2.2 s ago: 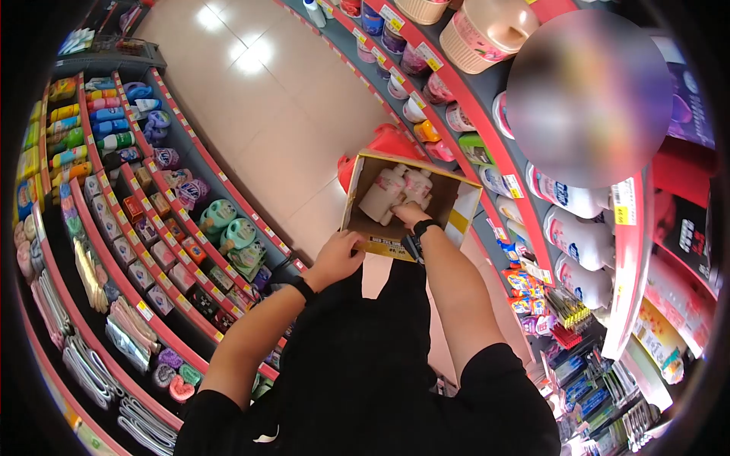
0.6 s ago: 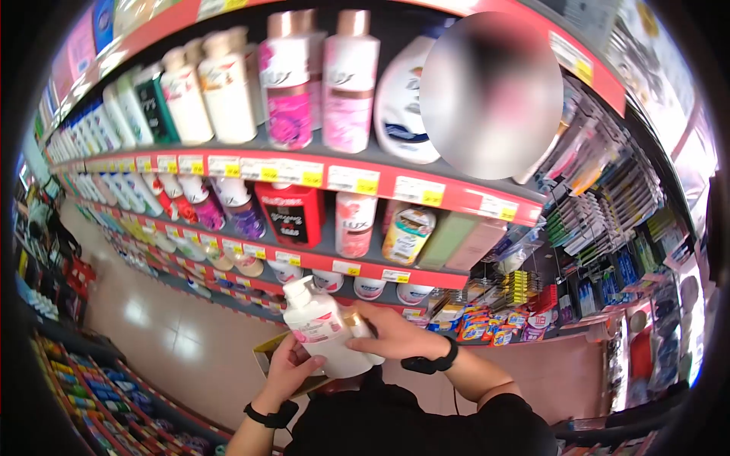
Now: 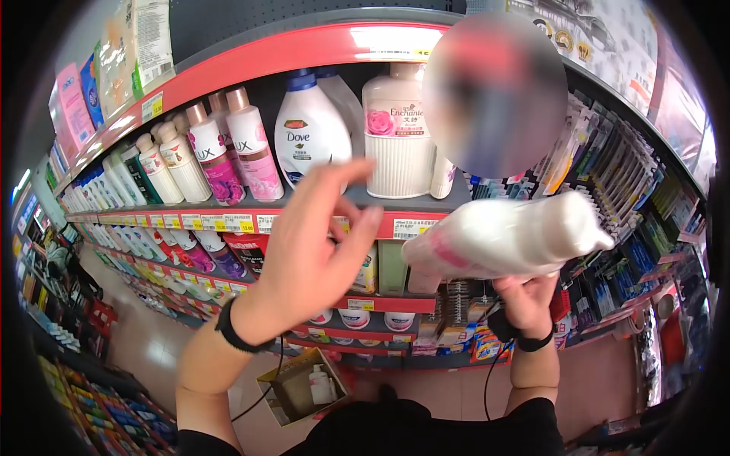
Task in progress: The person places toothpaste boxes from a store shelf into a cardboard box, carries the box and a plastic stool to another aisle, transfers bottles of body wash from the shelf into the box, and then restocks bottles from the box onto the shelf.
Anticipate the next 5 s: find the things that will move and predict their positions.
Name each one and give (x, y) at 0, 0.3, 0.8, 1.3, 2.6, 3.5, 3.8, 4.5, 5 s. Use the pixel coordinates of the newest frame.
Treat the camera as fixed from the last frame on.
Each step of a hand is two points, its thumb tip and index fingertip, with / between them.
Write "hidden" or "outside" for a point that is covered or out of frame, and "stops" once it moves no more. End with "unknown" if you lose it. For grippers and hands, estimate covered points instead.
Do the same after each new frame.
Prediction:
white Enchanteur pump bottle with attached mini bottle: (496, 239) (515, 194) (472, 150) (456, 156) (464, 199) (493, 223) (550, 242) (592, 254) (563, 223)
white Enchanteur pump bottle with attached mini bottle: (400, 135) (403, 135) (412, 124) (427, 115) (448, 118) (466, 120) (494, 121) (442, 165) (413, 112)
left hand: (375, 218)/(369, 168) (393, 135)/(370, 63) (396, 115)/(390, 72) (421, 113)/(421, 82) (447, 103)/(441, 74) (453, 127)/(455, 81) (474, 149)/(475, 86) (438, 101)/(432, 110) (427, 68)/(422, 62)
right hand: (497, 281)/(513, 226) (515, 234)/(532, 180) (482, 190)/(495, 139) (473, 187)/(480, 143) (498, 191)/(499, 165) (520, 221)/(514, 183) (537, 217)/(556, 199) (591, 275)/(594, 220) (557, 241)/(574, 202)

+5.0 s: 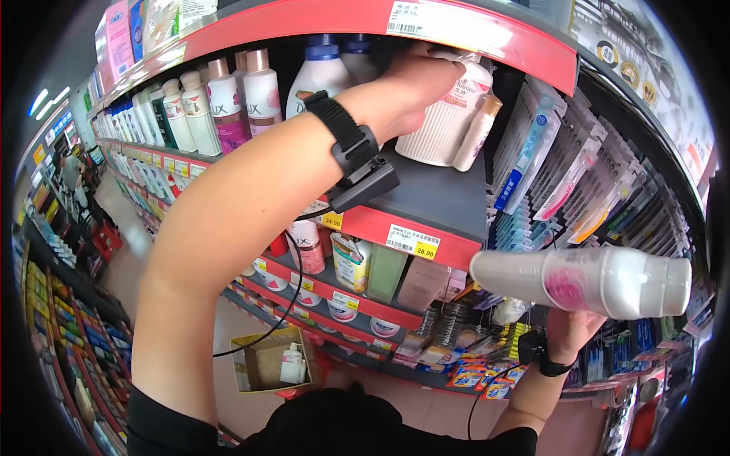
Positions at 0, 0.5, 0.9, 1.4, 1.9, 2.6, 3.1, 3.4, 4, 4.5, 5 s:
white Enchanteur pump bottle with attached mini bottle: (579, 280) (515, 168) (462, 130) (458, 136) (474, 146) (488, 142) (561, 225) (483, 185) (448, 118) (451, 118) hidden
white Enchanteur pump bottle with attached mini bottle: (445, 112) (448, 107) hidden hidden hidden (455, 88) (455, 88) (455, 88) hidden hidden hidden
left hand: (470, 66)/(468, 59) (456, 65)/(458, 64) (426, 48)/(445, 54) (457, 62)/(460, 62) (485, 97)/(477, 66) (482, 171)/(494, 92) (547, 244)/(558, 190) (511, 123)/(495, 105) (459, 75)/(442, 63) (470, 71)/(439, 53) (460, 139)/(460, 120)
right hand: (567, 301)/(599, 261) (520, 213)/(543, 171) (486, 163)/(498, 126) (484, 154)/(488, 122) (496, 169)/(499, 137) (495, 179)/(504, 139) (548, 298)/(544, 240) (526, 178)/(502, 160) (472, 125)/(487, 110) (455, 128)/(489, 93) (468, 128)/(498, 89)

